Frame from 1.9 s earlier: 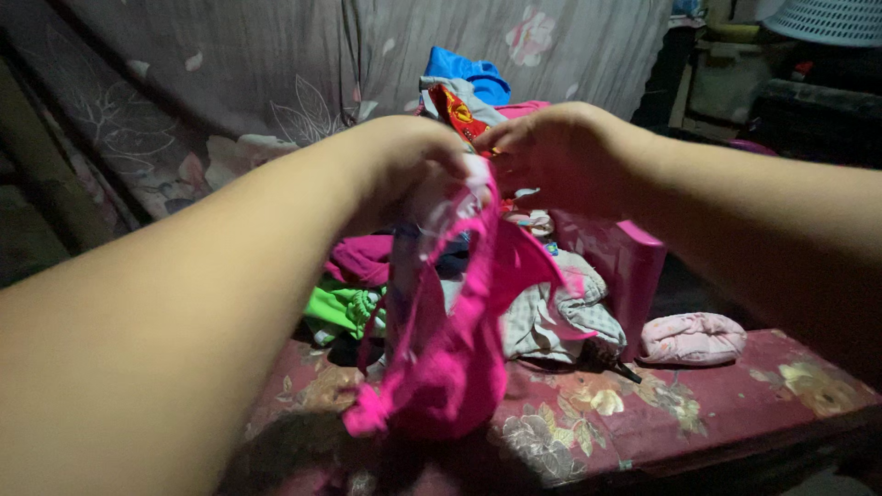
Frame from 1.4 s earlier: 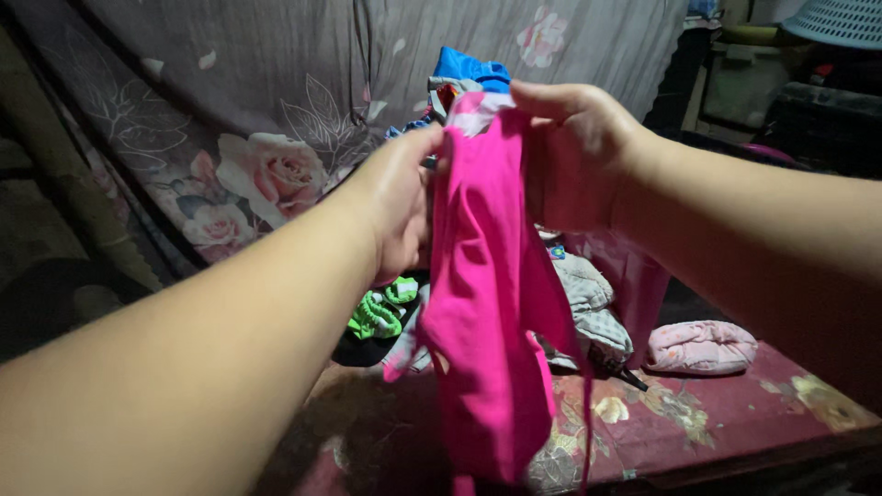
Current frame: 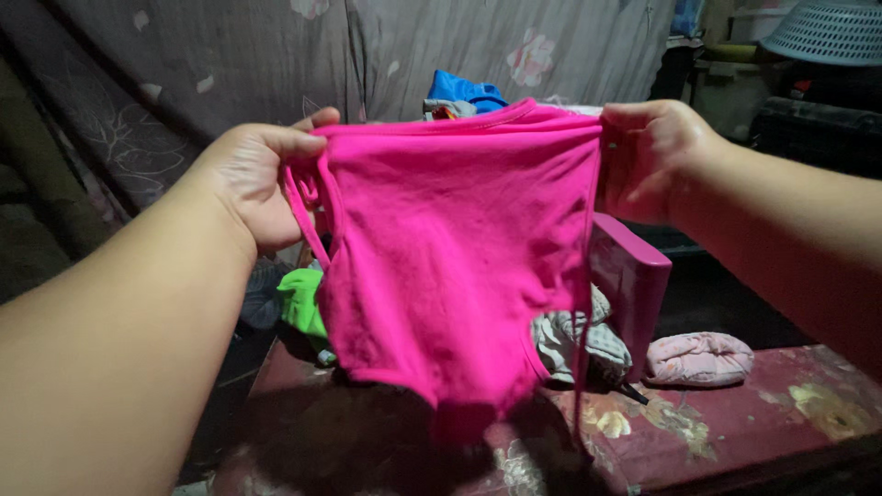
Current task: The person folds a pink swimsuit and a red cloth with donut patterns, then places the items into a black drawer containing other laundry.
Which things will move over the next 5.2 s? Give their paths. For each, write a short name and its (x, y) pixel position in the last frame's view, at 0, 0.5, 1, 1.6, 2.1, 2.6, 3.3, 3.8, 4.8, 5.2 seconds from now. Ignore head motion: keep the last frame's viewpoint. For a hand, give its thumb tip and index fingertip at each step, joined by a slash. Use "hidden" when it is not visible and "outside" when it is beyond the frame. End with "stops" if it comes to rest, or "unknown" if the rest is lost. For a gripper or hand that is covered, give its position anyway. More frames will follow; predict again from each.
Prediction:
pink swimsuit with printed front: (455, 255) (461, 222) (464, 223) (464, 235) (498, 319) (513, 466) (499, 463) (527, 436) (506, 386) (481, 256)
left hand: (322, 137)/(337, 115) (311, 113)/(335, 97) (310, 95)/(325, 79) (344, 167)/(357, 140) (395, 283)/(425, 293) (426, 440)/(452, 443) (431, 407)/(450, 397) (455, 433)/(465, 402) (445, 326)/(475, 313) (394, 216)/(410, 216)
right hand: (605, 107)/(581, 118) (609, 89)/(590, 108) (621, 69)/(595, 80) (585, 131)/(565, 134) (634, 286)/(616, 283) (638, 439)/(614, 428) (617, 438)/(621, 433) (615, 374)/(599, 365) (592, 390)/(578, 387) (597, 230)/(583, 214)

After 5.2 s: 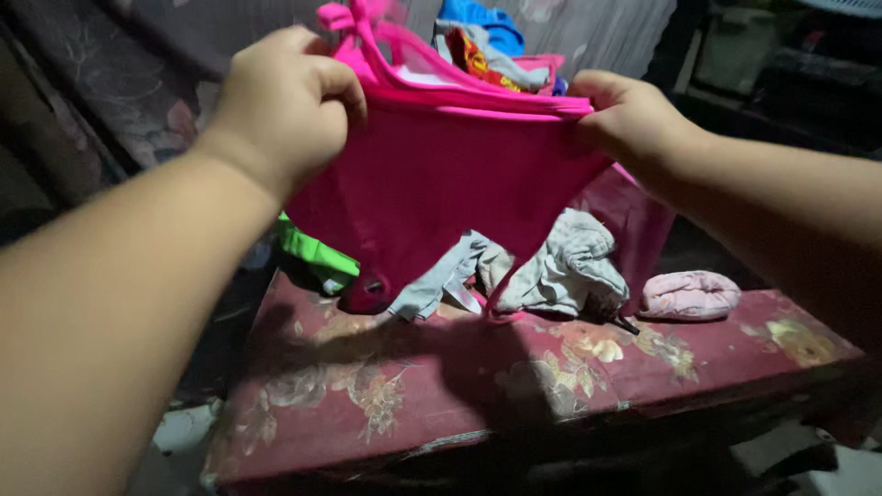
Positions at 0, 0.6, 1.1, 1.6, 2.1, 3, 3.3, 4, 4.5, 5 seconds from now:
pink swimsuit with printed front: (441, 158) (465, 367) (470, 354) (456, 355) (436, 357) (438, 357) (439, 348) (454, 352) (451, 348) (442, 342)
left hand: (336, 104)/(356, 105) (393, 411)/(412, 422) (392, 340)/(413, 333) (432, 348)/(445, 325) (326, 383)/(340, 363) (361, 353)/(341, 346) (358, 307)/(341, 312) (460, 372)/(440, 323) (366, 355)/(336, 328) (372, 298)/(350, 276)
right hand: (570, 133)/(557, 114) (586, 386)/(568, 371) (566, 341)/(553, 334) (501, 353)/(504, 302) (523, 387)/(500, 355) (518, 335)/(520, 296) (528, 319)/(529, 306) (492, 356)/(485, 315) (536, 342)/(534, 309) (528, 348)/(517, 332)

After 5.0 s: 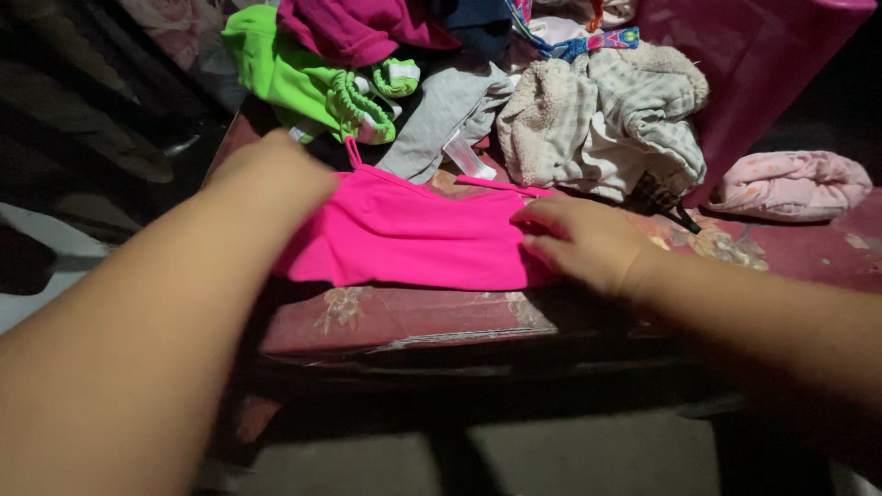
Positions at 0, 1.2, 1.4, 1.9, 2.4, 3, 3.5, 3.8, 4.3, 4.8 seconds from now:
pink swimsuit with printed front: (420, 231) (486, 224) (493, 208) (478, 215) (508, 137) (519, 159) (512, 161) (482, 221) (474, 227) (423, 141)
left hand: (328, 173)/(301, 141) (448, 204)/(438, 180) (464, 153)/(457, 116) (425, 194)/(390, 180) (623, 116)/(630, 98) (449, 116)/(465, 119) (447, 136)/(445, 97) (438, 215)/(396, 190) (425, 159)/(413, 144) outside
right hand: (529, 245)/(519, 222) (536, 208)/(516, 207) (539, 214)/(516, 208) (550, 179)/(536, 166) (597, 71)/(515, 109) (610, 61)/(507, 119) (605, 84)/(527, 141) (570, 151)/(553, 163) (539, 214)/(545, 216) outside

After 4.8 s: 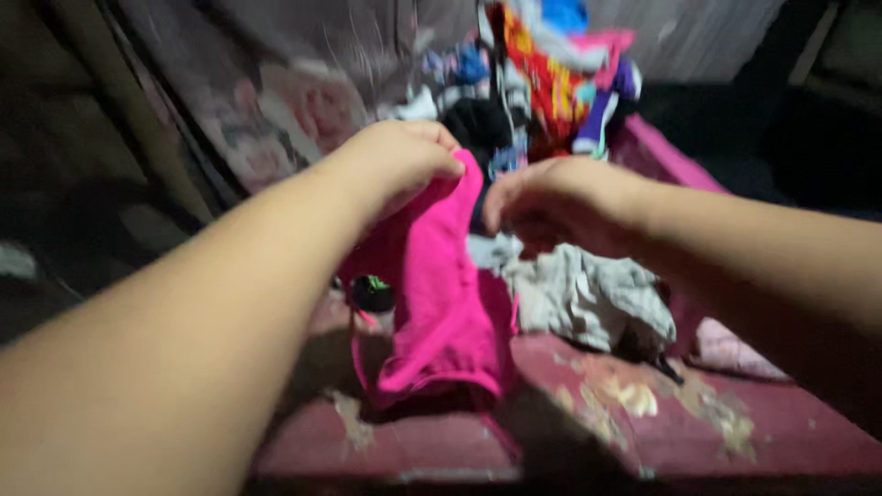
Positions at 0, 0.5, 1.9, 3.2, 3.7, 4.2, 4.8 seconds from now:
pink swimsuit with printed front: (438, 282) (419, 246) (507, 186) (545, 172) (506, 172) (500, 190) (489, 161)
left hand: (460, 174)/(459, 169) (464, 59)/(482, 58) (375, 43)/(399, 53) (480, 78)/(482, 123) (357, 53)/(356, 56) outside outside
right hand: (512, 194)/(503, 204) (484, 67)/(463, 91) outside/(535, 17) outside outside/(687, 2) outside/(650, 28) (536, 35)/(500, 13)

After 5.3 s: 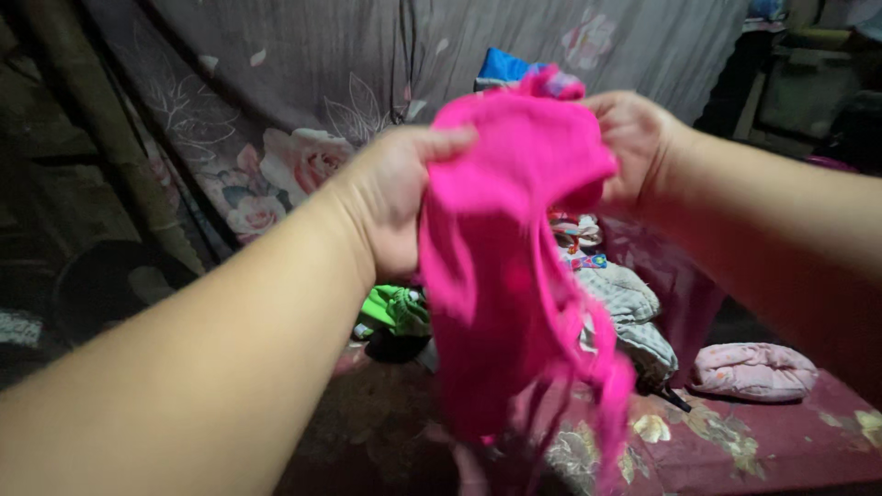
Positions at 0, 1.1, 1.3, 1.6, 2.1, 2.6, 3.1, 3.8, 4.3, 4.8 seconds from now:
pink swimsuit with printed front: (510, 248) (467, 239) (464, 218) (474, 222) (528, 229) (554, 154) (477, 192) (678, 151) (790, 123) (727, 172)
left hand: (475, 130)/(524, 161) (443, 152)/(449, 170) (433, 143)/(450, 140) (452, 184)/(462, 99) (478, 224)/(482, 182) (452, 201)/(451, 260) (439, 170)/(483, 161) (622, 165)/(632, 189) (696, 168)/(662, 162) (715, 135)/(728, 161)
right hand: (563, 109)/(524, 122) (505, 175)/(492, 190) (498, 176)/(508, 192) (534, 87)/(509, 116) (521, 155)/(490, 183) (592, 87)/(548, 100) (517, 202)/(469, 213) (738, 126)/(673, 123) (824, 82)/(775, 74) (756, 146)/(718, 147)

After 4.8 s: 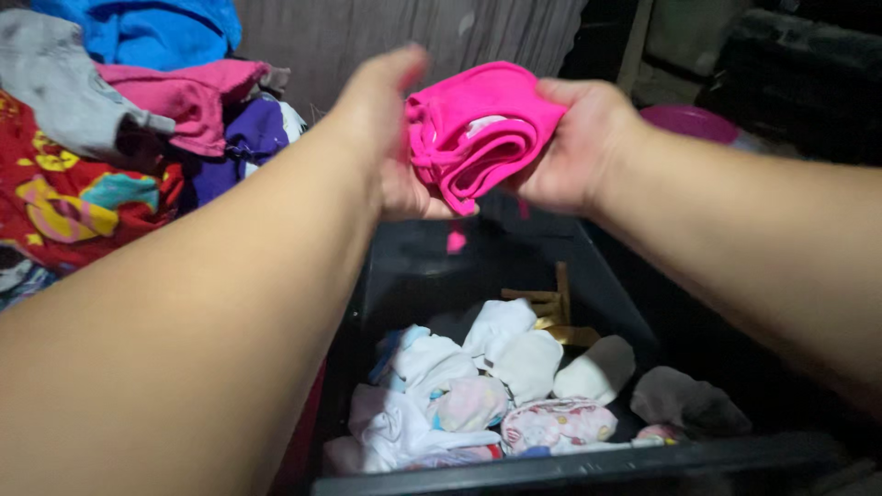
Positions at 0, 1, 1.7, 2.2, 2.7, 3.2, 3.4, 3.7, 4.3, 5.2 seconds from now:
pink swimsuit with printed front: (480, 135) (401, 224) (409, 229) (421, 236) (418, 217) (419, 231) (419, 231) (419, 231) (419, 231) hidden
left hand: (432, 68)/(482, 114) (387, 207)/(350, 180) (450, 271)/(433, 246) (447, 292)/(441, 276) (456, 246)/(446, 229) (430, 283)/(421, 274) (426, 314)/(410, 288) (404, 346)/(382, 328) (351, 195)/(346, 179) outside
right hand: (532, 79)/(475, 86) (535, 218)/(528, 238) (538, 229)/(526, 253) (543, 238)/(533, 259) (497, 344)/(490, 327) (582, 357)/(552, 305) (566, 386)/(535, 334) (548, 355)/(522, 318) (417, 256)/(403, 247) (142, 202)/(175, 142)

